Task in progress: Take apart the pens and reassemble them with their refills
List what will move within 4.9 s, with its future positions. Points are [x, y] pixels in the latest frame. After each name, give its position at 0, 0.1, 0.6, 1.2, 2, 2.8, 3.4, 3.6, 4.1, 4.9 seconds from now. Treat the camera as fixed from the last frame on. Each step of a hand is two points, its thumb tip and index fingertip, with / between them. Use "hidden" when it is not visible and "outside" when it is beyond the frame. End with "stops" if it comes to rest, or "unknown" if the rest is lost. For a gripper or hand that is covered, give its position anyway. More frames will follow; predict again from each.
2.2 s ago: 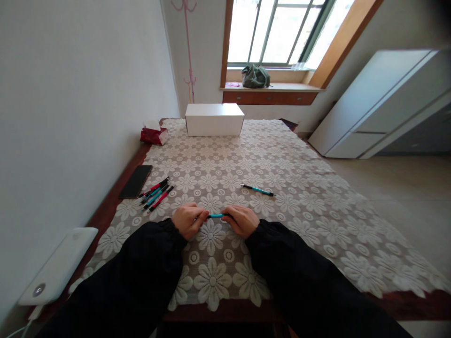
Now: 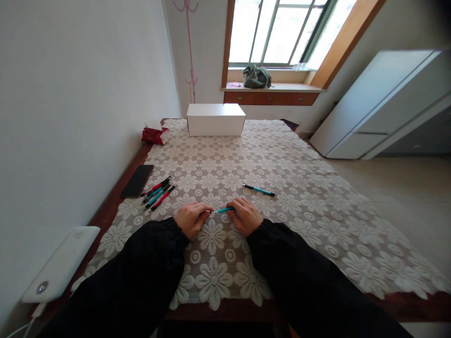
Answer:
teal pen barrel with black end: [228, 209] [229, 208] [235, 204] stops
thin white pen refill: [215, 211] [216, 211] [217, 211] [218, 216] [220, 213] [221, 210] [221, 209] [223, 208] [222, 215] [224, 216]
left hand: [208, 214]/[212, 214] [208, 214]/[212, 214] [207, 214]/[210, 215] [212, 218]/[213, 216] [209, 217]/[212, 214] [208, 212]/[209, 210] [205, 206]/[204, 208] [205, 207]/[206, 206] [206, 210]/[206, 210] [208, 217]/[208, 216]
right hand: [229, 211]/[226, 210] [231, 210]/[227, 208] [236, 205]/[231, 200] [223, 218]/[222, 219] [229, 212]/[226, 215] [230, 211]/[228, 214] [230, 211]/[228, 213] [230, 211]/[228, 213] [228, 215]/[225, 217] [229, 214]/[228, 215]

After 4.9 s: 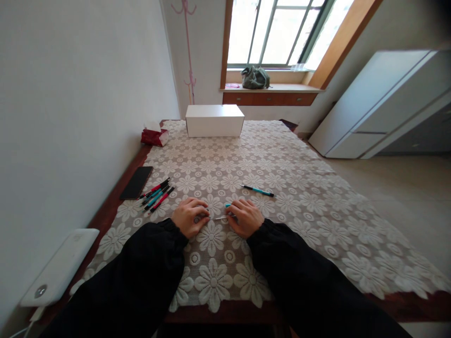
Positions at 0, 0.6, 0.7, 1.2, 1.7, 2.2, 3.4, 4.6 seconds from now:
teal pen barrel with black end: [230, 205] [234, 206] [233, 208] [231, 208] [236, 202] [246, 201] stops
left hand: [207, 219]/[208, 218] [201, 217]/[206, 218] [198, 216]/[206, 218] [198, 212]/[205, 217] [198, 213]/[206, 217] [207, 219]/[207, 219] stops
right hand: [228, 215]/[227, 216] [236, 207]/[232, 207] [236, 208]/[230, 208] [235, 207]/[230, 208] [234, 210]/[229, 208] [226, 218]/[228, 220] [234, 209]/[231, 210] [227, 216]/[228, 218]

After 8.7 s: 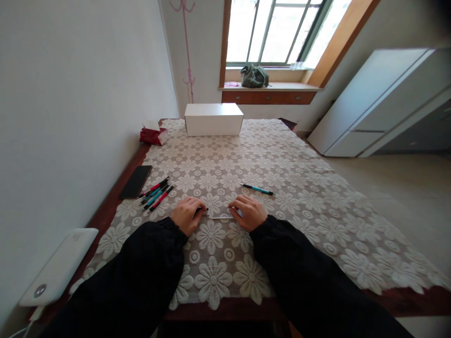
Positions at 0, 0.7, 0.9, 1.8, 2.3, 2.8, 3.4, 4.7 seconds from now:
left hand: [202, 211]/[205, 212] [203, 211]/[206, 209] [204, 211]/[207, 210] [209, 215]/[212, 214] [200, 210]/[202, 207] [201, 209]/[203, 210] [209, 214]/[211, 212] [213, 218]/[213, 219]
right hand: [231, 209]/[230, 211] [229, 209]/[229, 213] [229, 209]/[228, 212] [225, 214]/[224, 215] [224, 216]/[225, 218] [237, 206]/[232, 204] [231, 208]/[229, 210] [237, 204]/[234, 202]

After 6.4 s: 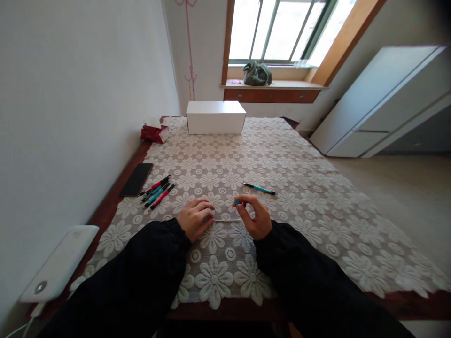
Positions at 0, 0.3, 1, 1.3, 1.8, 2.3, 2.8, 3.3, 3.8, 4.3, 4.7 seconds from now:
teal pen barrel with black end: [240, 202] [240, 200] [240, 199] [239, 201] [236, 203] [235, 204] [229, 213] stops
thin white pen refill: [226, 221] [227, 220] [217, 201] [217, 202] [219, 202] [220, 203] [217, 212] stops
left hand: [213, 220]/[212, 220] [214, 222]/[213, 222] [201, 204]/[203, 206] [200, 203]/[202, 205] [201, 203]/[206, 204] [205, 204]/[208, 205] [212, 214]/[213, 213] [211, 214]/[211, 213] [209, 212]/[207, 214] [208, 213]/[205, 218] [210, 215]/[206, 219]
right hand: [239, 206]/[236, 200] [239, 204]/[237, 199] [239, 202]/[233, 201] [237, 203]/[231, 202] [235, 204]/[228, 204] [233, 206]/[227, 204] [227, 215]/[220, 212] [226, 216]/[220, 211] [224, 215]/[222, 214] stops

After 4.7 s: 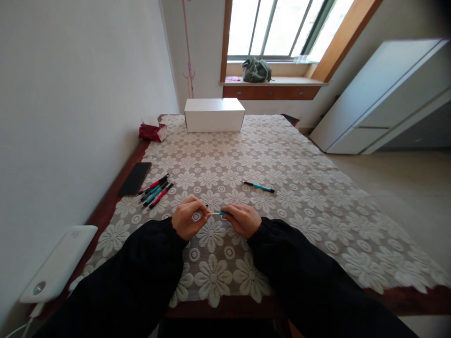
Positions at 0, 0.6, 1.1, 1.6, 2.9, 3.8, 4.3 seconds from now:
left hand: [209, 214]/[205, 218] [205, 217]/[209, 210] [206, 212]/[207, 211] [203, 205]/[205, 206] [207, 208]/[208, 209] [212, 215]/[211, 215] [212, 215]/[211, 215]

